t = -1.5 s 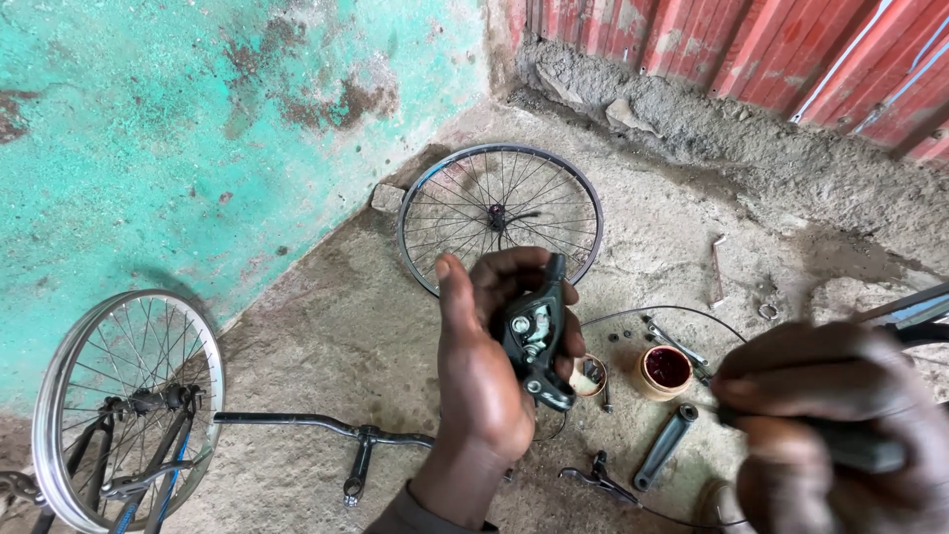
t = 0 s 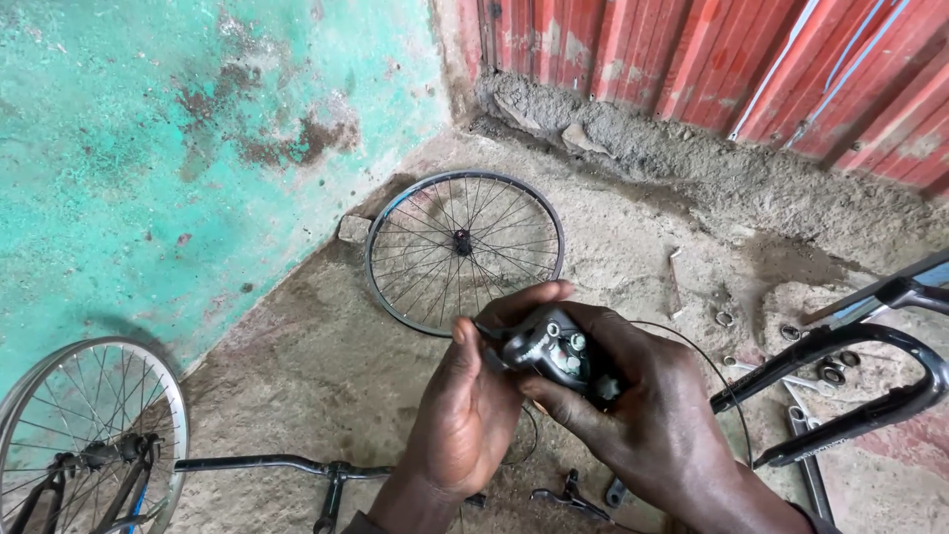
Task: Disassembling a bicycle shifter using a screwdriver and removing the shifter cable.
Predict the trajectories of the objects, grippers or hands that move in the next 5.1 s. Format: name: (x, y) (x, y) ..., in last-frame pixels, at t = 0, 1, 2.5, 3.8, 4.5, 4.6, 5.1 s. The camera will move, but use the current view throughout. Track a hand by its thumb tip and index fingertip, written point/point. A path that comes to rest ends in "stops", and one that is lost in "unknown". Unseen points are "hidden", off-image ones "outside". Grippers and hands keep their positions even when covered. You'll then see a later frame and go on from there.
black bicycle shifter with cable: (549, 347) (567, 335) (521, 319) (492, 325) (461, 334) (460, 335) (454, 336)
dark green-handled screwdriver: (605, 386) (620, 427) (614, 362) (648, 380) (609, 404) (605, 406) (598, 423)
left hand: (461, 328)/(548, 296) (534, 354)/(570, 334) (470, 323)/(552, 286) (490, 338)/(517, 325) (416, 295)/(465, 321) (414, 296)/(462, 319) (415, 297)/(447, 310)
right hand: (536, 406)/(550, 325) (616, 310)/(555, 377) (548, 383)/(556, 331) (722, 345)/(620, 358) (579, 413)/(595, 400) (578, 413)/(595, 402) (565, 431)/(581, 423)

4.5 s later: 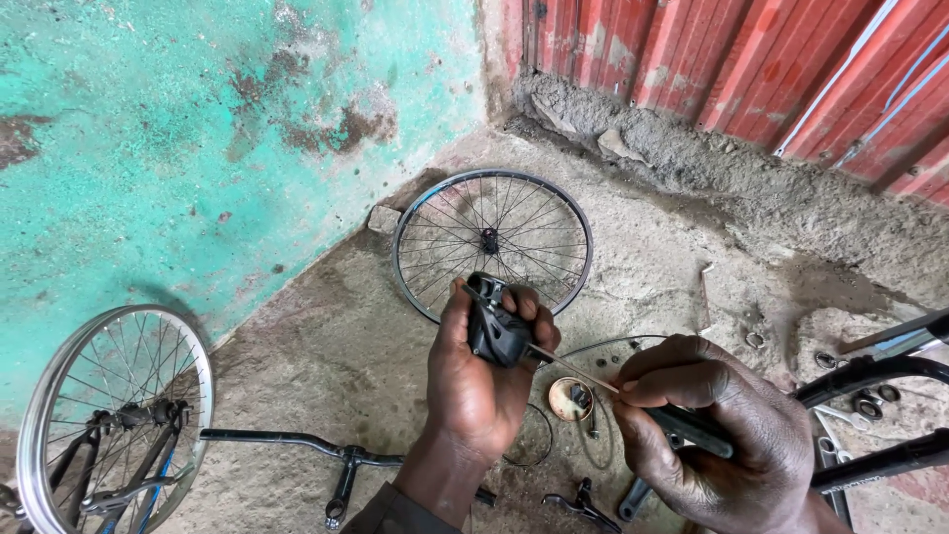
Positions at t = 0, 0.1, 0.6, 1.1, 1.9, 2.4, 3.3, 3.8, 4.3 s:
black bicycle shifter with cable: (498, 326) (497, 327) (490, 328) (498, 331) (584, 361) (576, 345) (558, 377) (549, 373) (528, 359)
dark green-handled screwdriver: (647, 406) (642, 408) (634, 424) (659, 426) (681, 358) (691, 378) hidden hidden hidden
left hand: (456, 285)/(503, 314) (455, 285)/(500, 311) (453, 287)/(485, 301) (463, 288)/(496, 308) (555, 317)/(591, 331) (549, 313)/(579, 327) (509, 318)/(558, 346) (502, 313)/(547, 337) (488, 303)/(525, 320)
right hand: (614, 413)/(633, 402) (613, 413)/(632, 403) (599, 430)/(616, 423) (624, 427)/(641, 417) (618, 348)/(631, 361) (606, 366)/(626, 370) unknown

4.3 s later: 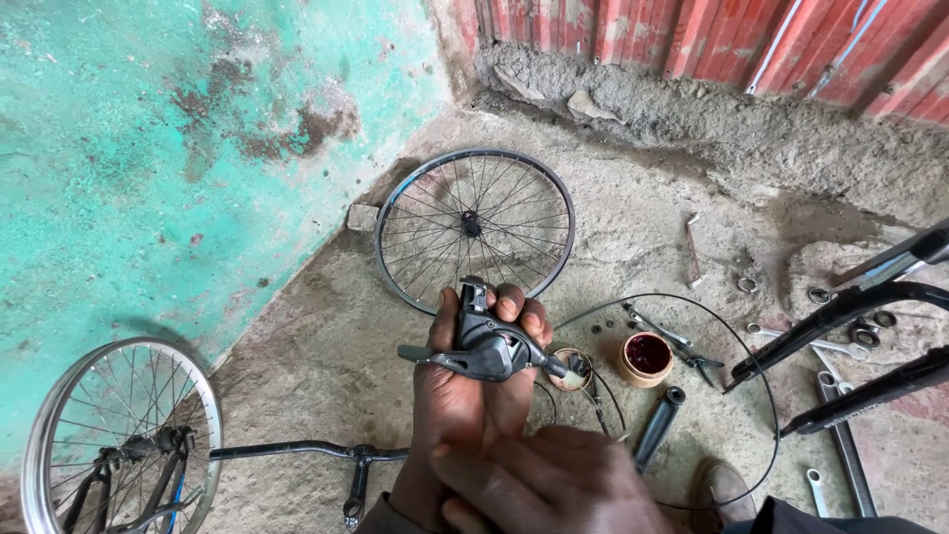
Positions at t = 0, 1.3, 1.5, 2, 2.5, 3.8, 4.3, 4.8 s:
black bicycle shifter with cable: (491, 346) (478, 341) (481, 337) (498, 331) (526, 331) (500, 327) (517, 353) (509, 361)
dark green-handled screwdriver: hidden (579, 387) (589, 374) (587, 376) (598, 388) (607, 386) (575, 403) (578, 413)
left hand: (444, 293)/(482, 306) (410, 279)/(458, 289) (404, 280)/(474, 280) (443, 280)/(496, 300) (507, 298)/(539, 316) (457, 305)/(515, 267) (468, 302)/(526, 306) (461, 302)/(521, 322)
right hand: (462, 490)/(457, 465) (533, 382)/(556, 367) (544, 372)/(559, 355) (516, 398)/(539, 311) (534, 370)/(528, 359) (535, 433)/(544, 299) (515, 426)/(523, 318) (538, 420)/(508, 312)

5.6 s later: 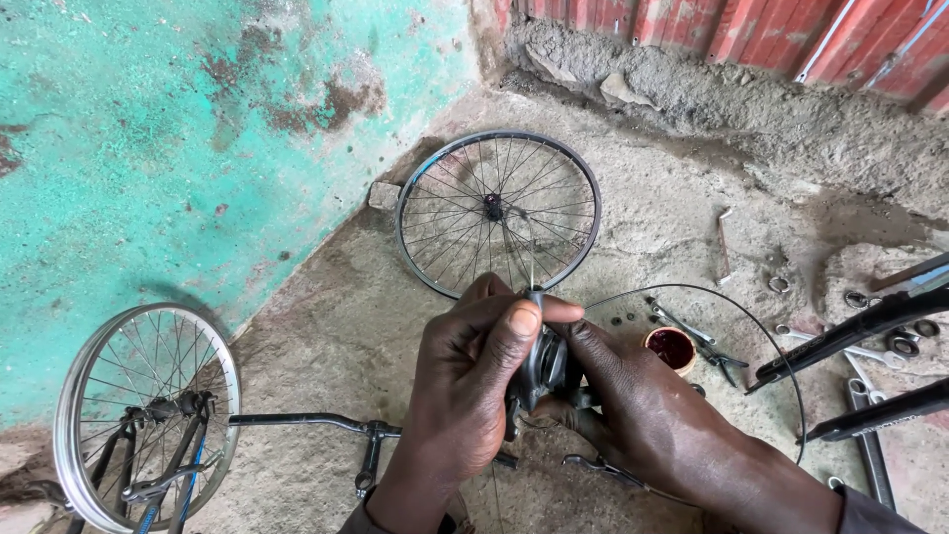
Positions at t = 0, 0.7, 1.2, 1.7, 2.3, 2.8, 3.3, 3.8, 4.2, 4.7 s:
black bicycle shifter with cable: (540, 362) (562, 371) (518, 336) (514, 328) (529, 306) (556, 312) (543, 324) (524, 327) (521, 335) (523, 337)
dark green-handled screwdriver: (584, 398) (588, 394) (591, 392) (600, 394) (589, 421) (598, 412) (621, 368) (621, 394) (611, 400) (585, 440)
left hand: (531, 313)/(573, 320) (573, 328)/(601, 332) (483, 285)/(530, 300) (462, 275)/(511, 286) (487, 279)/(538, 248) (512, 302)/(553, 250) (493, 292)/(547, 242) (444, 286)/(550, 256) (427, 291)/(545, 290) (449, 304)/(547, 305)
right hand: (551, 421)/(542, 352) (550, 415)/(541, 372) (542, 395)/(576, 389) (552, 371)/(589, 400) (566, 347)/(550, 393) (576, 345)/(592, 402) (585, 336)/(564, 377) (557, 368)/(578, 380) (550, 372)/(569, 394) (531, 406)/(561, 415)

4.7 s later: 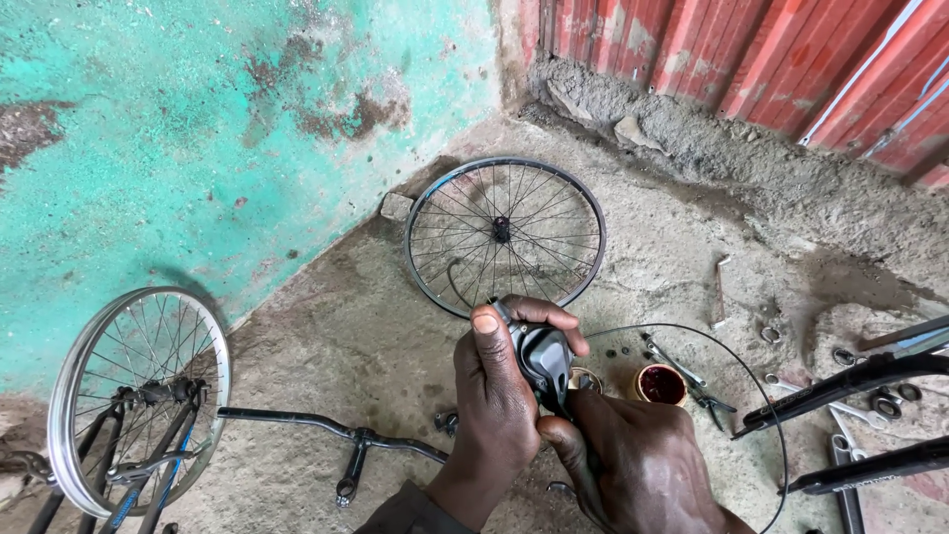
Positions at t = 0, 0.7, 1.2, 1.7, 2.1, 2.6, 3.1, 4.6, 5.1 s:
black bicycle shifter with cable: (541, 356) (517, 338) (501, 338) (530, 352) (533, 353) (535, 357) (529, 353) (538, 349) (537, 345)
dark green-handled screwdriver: (593, 461) (684, 339) (698, 364) (667, 366) (654, 362) (642, 352) (640, 354) (640, 320) (643, 324)
left hand: (478, 318)/(566, 327) (491, 290)/(541, 311) (481, 295)/(515, 298) (498, 302)/(561, 328) (514, 333)/(564, 330) (521, 335)/(563, 335) (523, 341)/(557, 345) (523, 331)/(540, 317) (530, 321)/(541, 308)
right hand: (543, 424)/(570, 435) (688, 346)/(667, 329) (744, 359)/(714, 346) (650, 366)/(657, 348) (645, 368)/(649, 357) (645, 350)/(643, 355) (644, 346)/(616, 370) (647, 304)/(638, 331) (652, 306)/(639, 341)

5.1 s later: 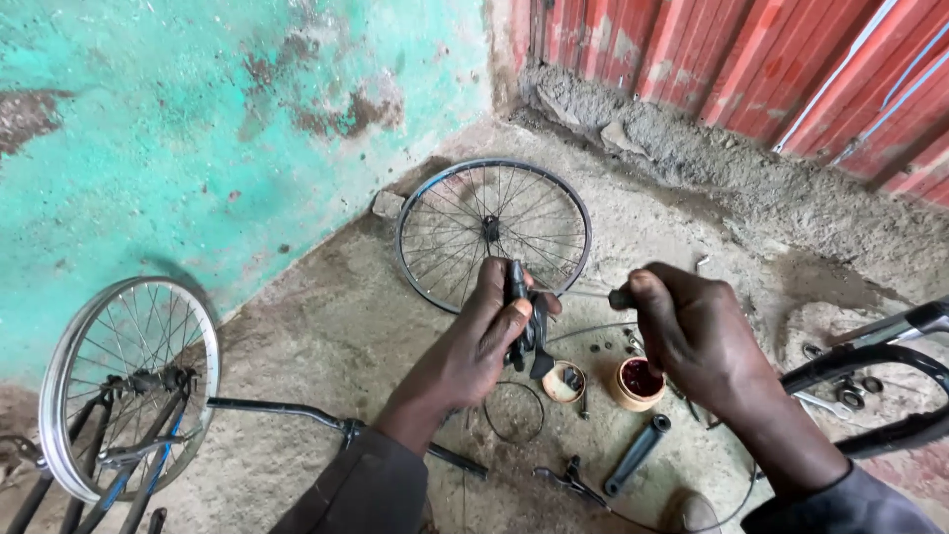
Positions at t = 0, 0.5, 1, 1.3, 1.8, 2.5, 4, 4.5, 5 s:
black bicycle shifter with cable: (526, 319) (507, 323) (507, 323) (507, 321) (501, 317) (496, 313) (500, 319) (507, 320) (497, 317)
dark green-handled screwdriver: (623, 298) (599, 302) (598, 298) (593, 305) (596, 311) (580, 321) stops
left hand: (520, 295)/(530, 286) (492, 282)/(517, 289) (487, 279)/(514, 289) (493, 275)/(512, 286) (486, 271)/(502, 282) (475, 264)/(494, 276) (487, 271)/(501, 284) (492, 275)/(507, 287) (482, 271)/(495, 281)
right hand: (630, 280)/(619, 315) (619, 289)/(603, 313) (590, 312)/(592, 313) (588, 312)/(595, 310) (582, 320)/(585, 328) (574, 331)/(576, 332) (566, 334)/(572, 321) (569, 331)/(585, 332) (567, 336)/(572, 329)

